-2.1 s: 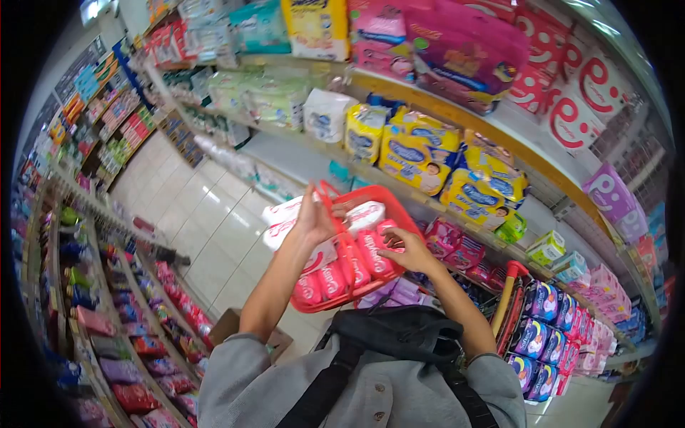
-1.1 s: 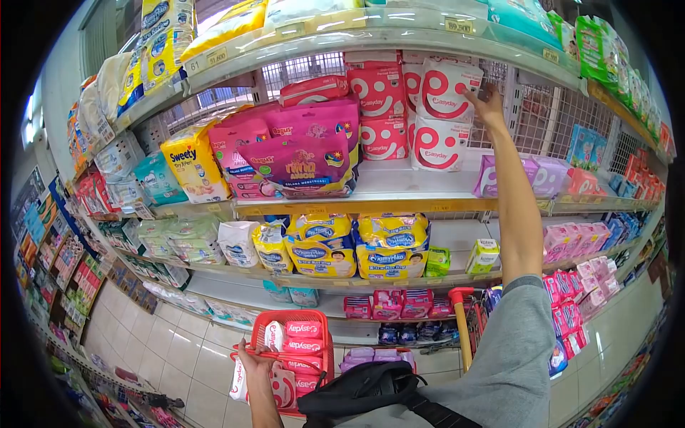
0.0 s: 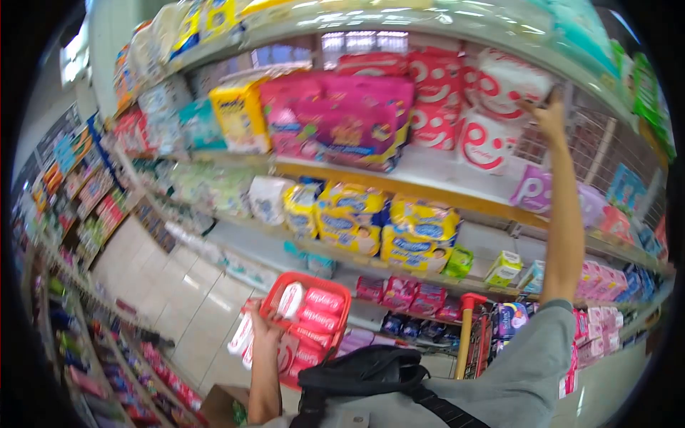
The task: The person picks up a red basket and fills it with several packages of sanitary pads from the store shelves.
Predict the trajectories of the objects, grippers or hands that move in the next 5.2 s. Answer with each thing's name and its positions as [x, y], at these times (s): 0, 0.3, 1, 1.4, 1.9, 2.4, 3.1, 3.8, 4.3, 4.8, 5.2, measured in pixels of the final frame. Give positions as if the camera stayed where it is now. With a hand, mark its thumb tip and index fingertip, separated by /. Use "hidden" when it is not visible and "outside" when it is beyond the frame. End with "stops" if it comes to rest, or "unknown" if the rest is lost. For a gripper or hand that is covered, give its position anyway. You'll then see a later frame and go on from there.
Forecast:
red shopping basket: [302, 326] [303, 329] [304, 331] [298, 327] [310, 324] [311, 327] [327, 320] [321, 326] [322, 328] [315, 330] [279, 322]
white Easyday pad pack: [508, 88] [517, 109] [328, 318] [318, 324] [284, 322] [287, 336] [270, 347] hidden hidden [292, 373] [258, 359]
white Easyday pad pack: [487, 142] [487, 142] [487, 142] [487, 142] [487, 142] [487, 142] [487, 142] [487, 142] [486, 143] [468, 140] [427, 226]
left hand: [257, 298]/[270, 302] [262, 299]/[275, 302] [277, 281]/[290, 292] [296, 275]/[311, 289] [313, 279]/[324, 288] [310, 286]/[314, 300] [299, 293]/[305, 304] [297, 316]/[295, 327] [290, 318]/[298, 331] [275, 313]/[277, 332] [235, 291]/[247, 297]
right hand: [519, 101]/[535, 84] [530, 137]/[540, 115] [343, 324]/[335, 289] [315, 335]/[313, 302] [304, 334]/[303, 320] [311, 347]/[307, 333] [327, 351]/[322, 342] [478, 143]/[487, 139] [497, 159]/[498, 117] [484, 160]/[491, 118] [441, 246]/[446, 199]

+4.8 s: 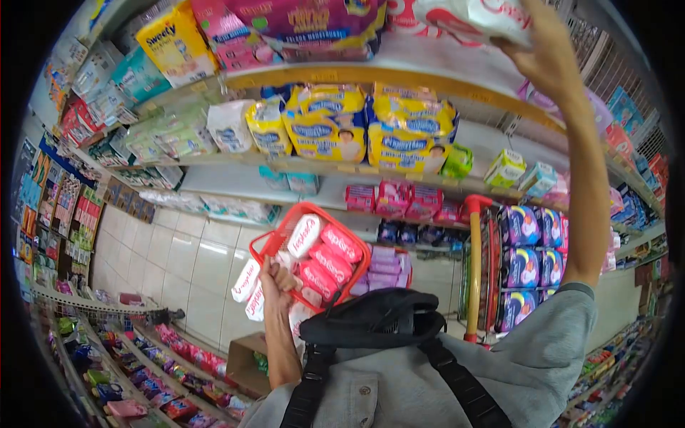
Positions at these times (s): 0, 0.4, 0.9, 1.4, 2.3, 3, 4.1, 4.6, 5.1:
red shopping basket: [312, 262] [270, 265] [244, 255] [270, 247] [299, 259] [309, 268] hidden hidden [302, 263]
white Easyday pad pack: [300, 319] [260, 314] [219, 313] [230, 293] [244, 310] [288, 318] hidden hidden hidden
white Easyday pad pack: [476, 16] [437, 117] [294, 227] [308, 253] [306, 213] [288, 239] hidden hidden [271, 246]
white Easyday pad pack: outside outside outside outside outside outside outside outside [571, 6]
left hand: [264, 255]/[271, 276] [213, 245]/[229, 247] [197, 227]/[218, 226] [239, 204]/[255, 214] [271, 218]/[285, 229] [262, 253]/[272, 259] unknown
right hand: [504, 38]/outside [464, 142]/[472, 77] [311, 238]/[278, 204] [322, 257]/[294, 240] [311, 222]/[301, 195] [417, 49]/[421, 43] outside outside/[557, 1] [598, 20]/[600, 23]

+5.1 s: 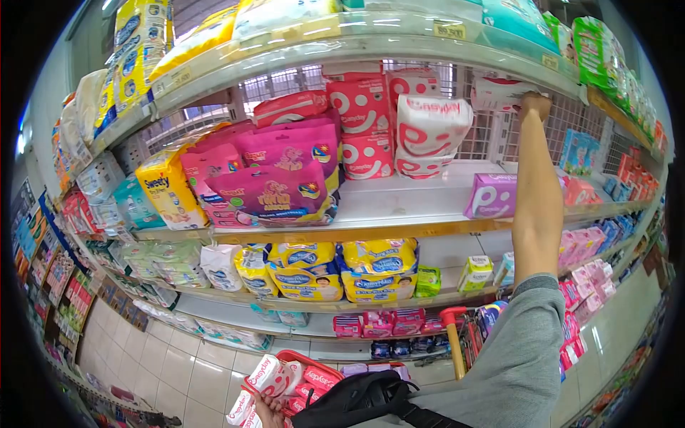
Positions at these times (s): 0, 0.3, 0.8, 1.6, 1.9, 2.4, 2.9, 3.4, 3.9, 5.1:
red shopping basket: [298, 388] [299, 387] [306, 373] [292, 369] [291, 366] [290, 375] [290, 385] [283, 388] [267, 391] [278, 396]
white Easyday pad pack: hidden [257, 419] [294, 419] [284, 411] [276, 405] [252, 408] [249, 414] [240, 418] [228, 419] [245, 427]
white Easyday pad pack: [268, 374] [274, 367] [286, 352] [273, 342] [275, 333] [292, 340] [295, 352] [280, 349] [267, 352] [267, 370]
white Easyday pad pack: [501, 94] [511, 112] [551, 204] [391, 334] [302, 350] [305, 373] [309, 395] [279, 371] [279, 374] [265, 384]
left hand: [253, 391]/[262, 398] [257, 383]/[267, 387] [263, 367]/[271, 372] [256, 356]/[262, 364] [257, 346]/[265, 355] [275, 352]/[280, 362] [277, 361]/[283, 370] [256, 360]/[266, 368] [243, 359]/[254, 369] [251, 387]/[259, 395]
right hand: [529, 90]/[531, 90] [546, 110]/[550, 113] [598, 205]/[595, 198] [460, 292]/[459, 282] [352, 342]/[349, 339] [322, 363]/[339, 348] [312, 388]/[327, 373] [322, 378]/[321, 354] [312, 387]/[308, 358] [352, 381]/[349, 374]

